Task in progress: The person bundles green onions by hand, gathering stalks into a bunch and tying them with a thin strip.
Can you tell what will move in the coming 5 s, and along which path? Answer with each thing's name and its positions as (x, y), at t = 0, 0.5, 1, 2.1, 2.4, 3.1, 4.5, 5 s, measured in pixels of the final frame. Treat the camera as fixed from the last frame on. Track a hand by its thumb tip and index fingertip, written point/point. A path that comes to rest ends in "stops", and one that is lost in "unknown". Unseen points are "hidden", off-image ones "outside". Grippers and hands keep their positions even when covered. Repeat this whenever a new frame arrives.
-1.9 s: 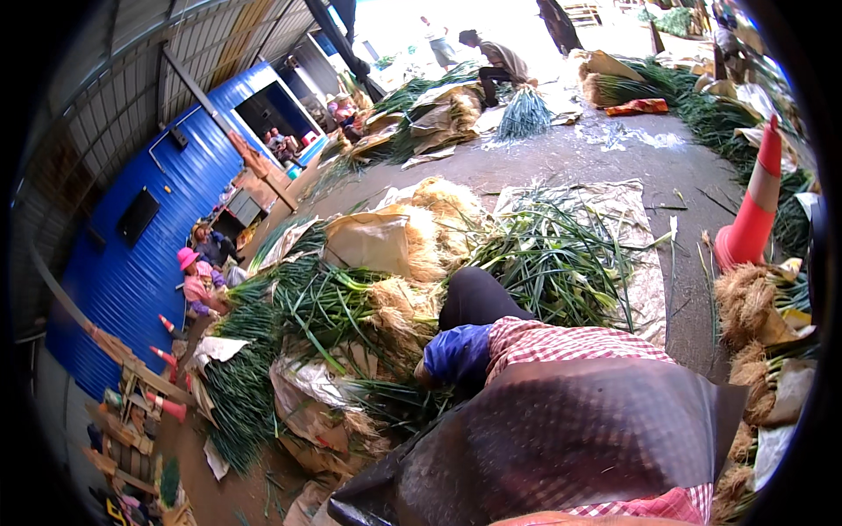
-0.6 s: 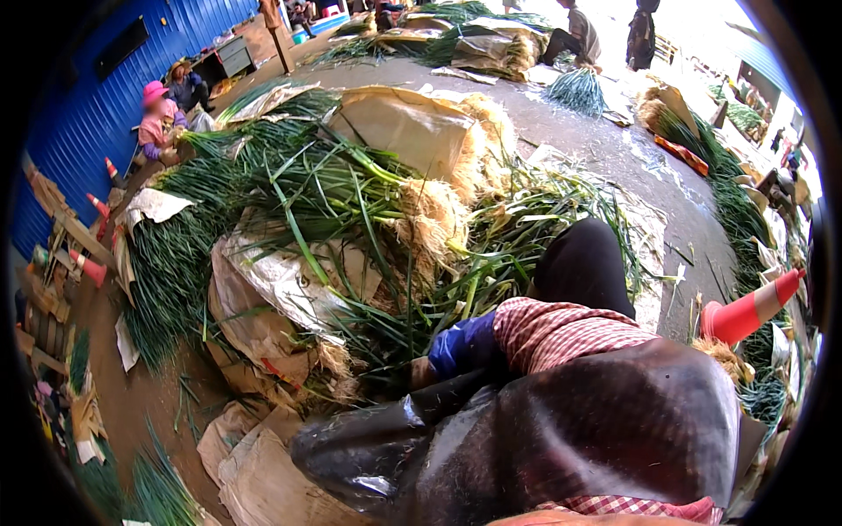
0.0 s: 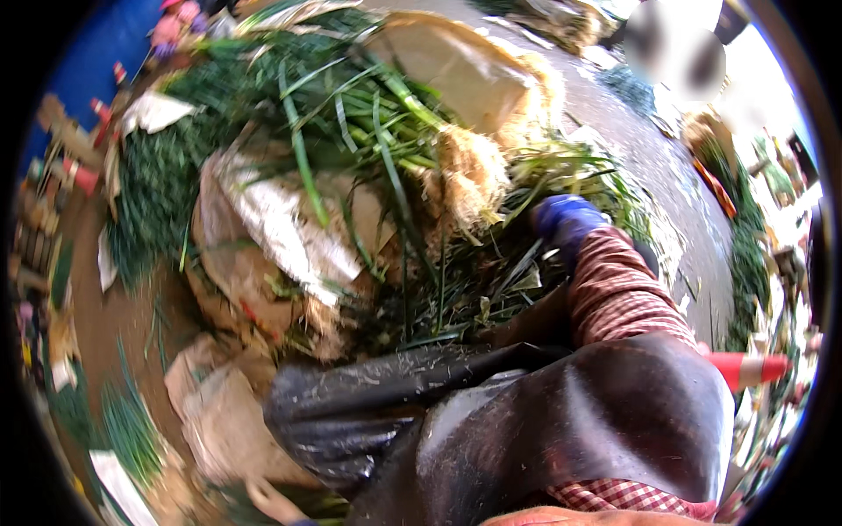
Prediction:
left hand: (248, 457)/(239, 450) (444, 307)/(444, 286) (415, 295)/(415, 281) (405, 301)/(400, 287) (389, 300)/(388, 287) (425, 298)/(418, 288) (381, 295)/(396, 288) (381, 290)/(419, 292)
right hand: (514, 209)/(518, 207) (410, 217)/(397, 206) (397, 278)/(365, 265) (373, 241)/(371, 252) (386, 244)/(384, 246) (385, 222)/(385, 226) (469, 168)/(468, 137) (381, 271)/(383, 277)

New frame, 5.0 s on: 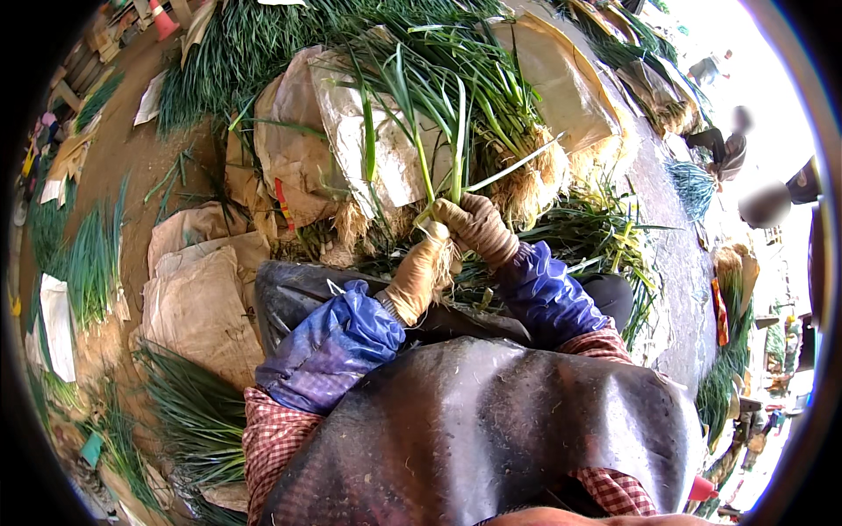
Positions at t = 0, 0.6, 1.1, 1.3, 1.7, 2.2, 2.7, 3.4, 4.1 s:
bunch of green onions: (443, 184) (450, 193) (459, 196) (459, 200) (452, 197) (444, 205) (407, 191) (427, 204) (429, 199)
left hand: (431, 220)/(458, 241) (436, 227)/(457, 234) (426, 223)/(453, 250) (425, 224)/(454, 249) (427, 224)/(452, 246) (449, 260)/(468, 265) (429, 240)/(434, 230) (449, 245)/(457, 241) (441, 233)/(468, 233)
right hand: (438, 205)/(432, 214) (457, 204)/(443, 208) (475, 203)/(452, 195) (468, 205)/(451, 202) (468, 227)/(473, 227) (486, 131)/(481, 135) (513, 157)/(514, 142) (464, 200)/(459, 224) (496, 172)/(497, 163)

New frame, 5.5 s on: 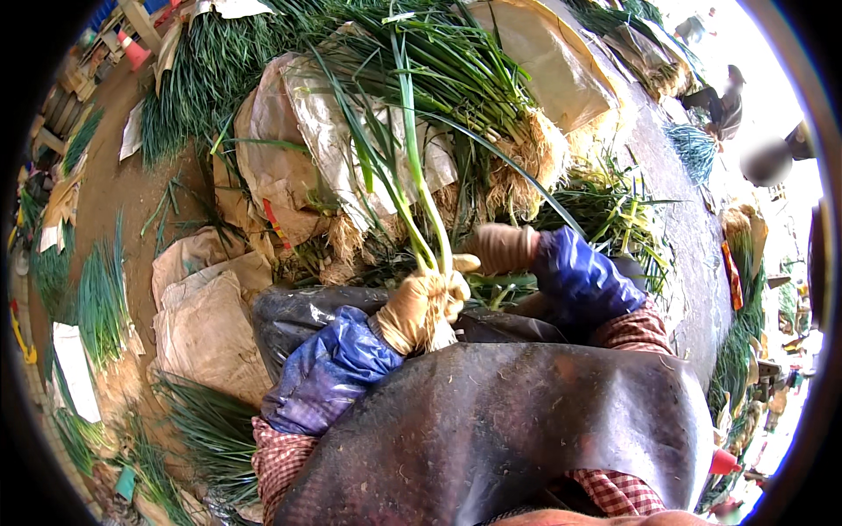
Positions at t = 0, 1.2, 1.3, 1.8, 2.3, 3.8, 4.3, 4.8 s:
bunch of green onions: (418, 210) (385, 194) (388, 191) (392, 196) (418, 201) (431, 208) (434, 212) (421, 215)
left hand: (454, 279)/(473, 265) (430, 253)/(447, 241) (435, 251)/(450, 240) (434, 245)/(447, 232) (434, 228)/(446, 218) (461, 258)/(457, 240) (463, 261)/(459, 246) (428, 237)/(438, 239)
right hand: (463, 269)/(463, 266) (477, 188)/(468, 172) (521, 116)/(520, 99) (530, 124)/(537, 111) (459, 234)/(462, 232) (469, 166)/(463, 179) (479, 192)/(488, 199) (481, 271)/(484, 267)

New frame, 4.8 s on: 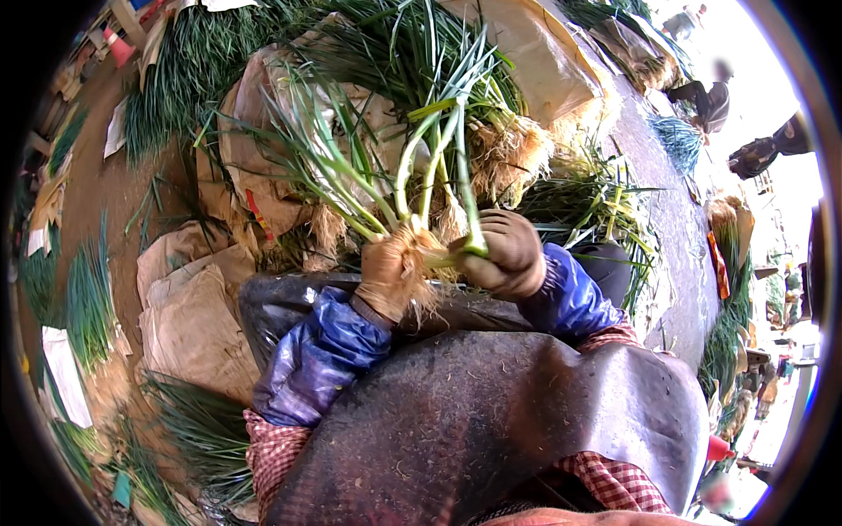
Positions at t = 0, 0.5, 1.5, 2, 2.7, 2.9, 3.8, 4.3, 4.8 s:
bunch of green onions: (401, 200) (410, 200) (411, 205) (424, 209) stops
left hand: (409, 223)/(419, 225) (426, 236)/(449, 224) (432, 242)/(436, 231) (440, 251)/(448, 232) (447, 251)/(446, 237) (452, 257)/(452, 243) (449, 250)/(446, 240) (439, 235)/(437, 226) (451, 252)/(446, 244)
right hand: (464, 253)/(467, 250) (441, 169)/(417, 185) (476, 272)/(484, 265) (461, 208)/(445, 205) (479, 193)/(476, 207) (471, 183)/(474, 199) (495, 186)/(490, 199) (551, 184)/(524, 167) (443, 248)/(442, 239)

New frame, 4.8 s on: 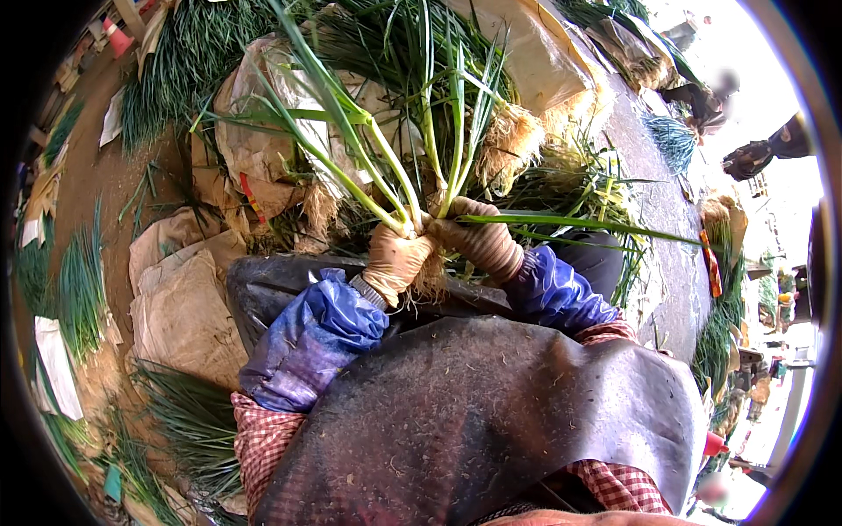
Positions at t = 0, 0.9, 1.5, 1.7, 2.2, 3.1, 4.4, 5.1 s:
bunch of green onions: (414, 191) (410, 188) (397, 193) (414, 188) (419, 205) (385, 177) (402, 189) (404, 177)
single green onion stalk with bent leaf: (382, 145) (409, 134) (500, 153) (548, 179) (592, 157) stops
left hand: (441, 233)/(437, 224) (433, 240)/(429, 223) (425, 221)/(432, 208) (407, 205)/(410, 196) (439, 251)/(454, 225) (403, 216)/(402, 209) (427, 229)/(441, 216) (413, 227)/(423, 213)
right hand: (434, 228)/(433, 219) (465, 144)/(459, 125) (463, 194)/(457, 186) (528, 186)/(518, 183) (497, 133)/(469, 140) (420, 191)/(423, 197) (438, 141)/(432, 141) (460, 130)/(448, 133)

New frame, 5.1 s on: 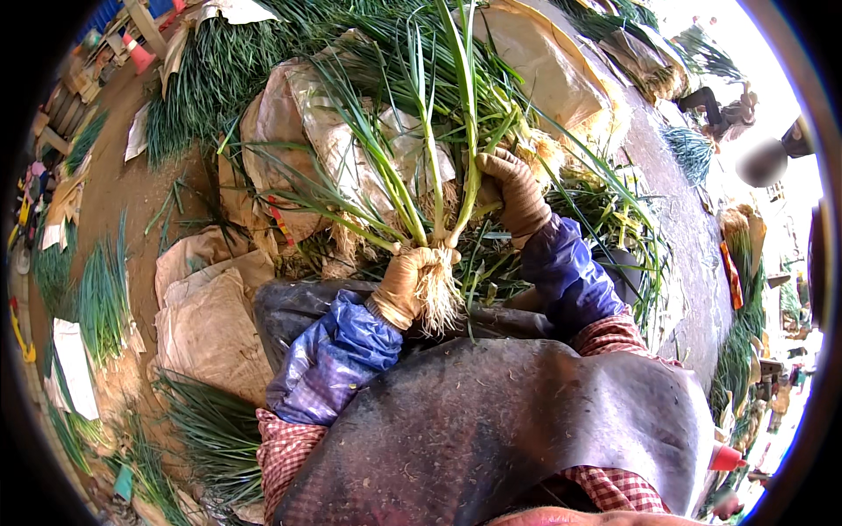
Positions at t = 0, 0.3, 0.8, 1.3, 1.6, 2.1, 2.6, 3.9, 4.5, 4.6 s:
bunch of green onions: (428, 204) (415, 209) (422, 217) (421, 215) (406, 208) (387, 210) (361, 187) (394, 185) (413, 195) (414, 197)
left hand: (437, 252)/(447, 239) (431, 249)/(438, 232) (431, 261)/(438, 243) (428, 253)/(443, 248) (418, 249)/(430, 248) (394, 250)/(424, 225) (401, 255)/(402, 218) (428, 225)/(438, 207) (431, 219)/(441, 214) (432, 224)/(438, 216)
right hand: (480, 159)/(469, 162) (447, 241)/(437, 235) (468, 278)/(461, 277) (453, 229)/(437, 198) (441, 247)/(437, 239) (463, 243)/(458, 220) (434, 268)/(429, 262) (506, 160)/(492, 154) (458, 178)/(468, 158) (451, 187)/(452, 180)

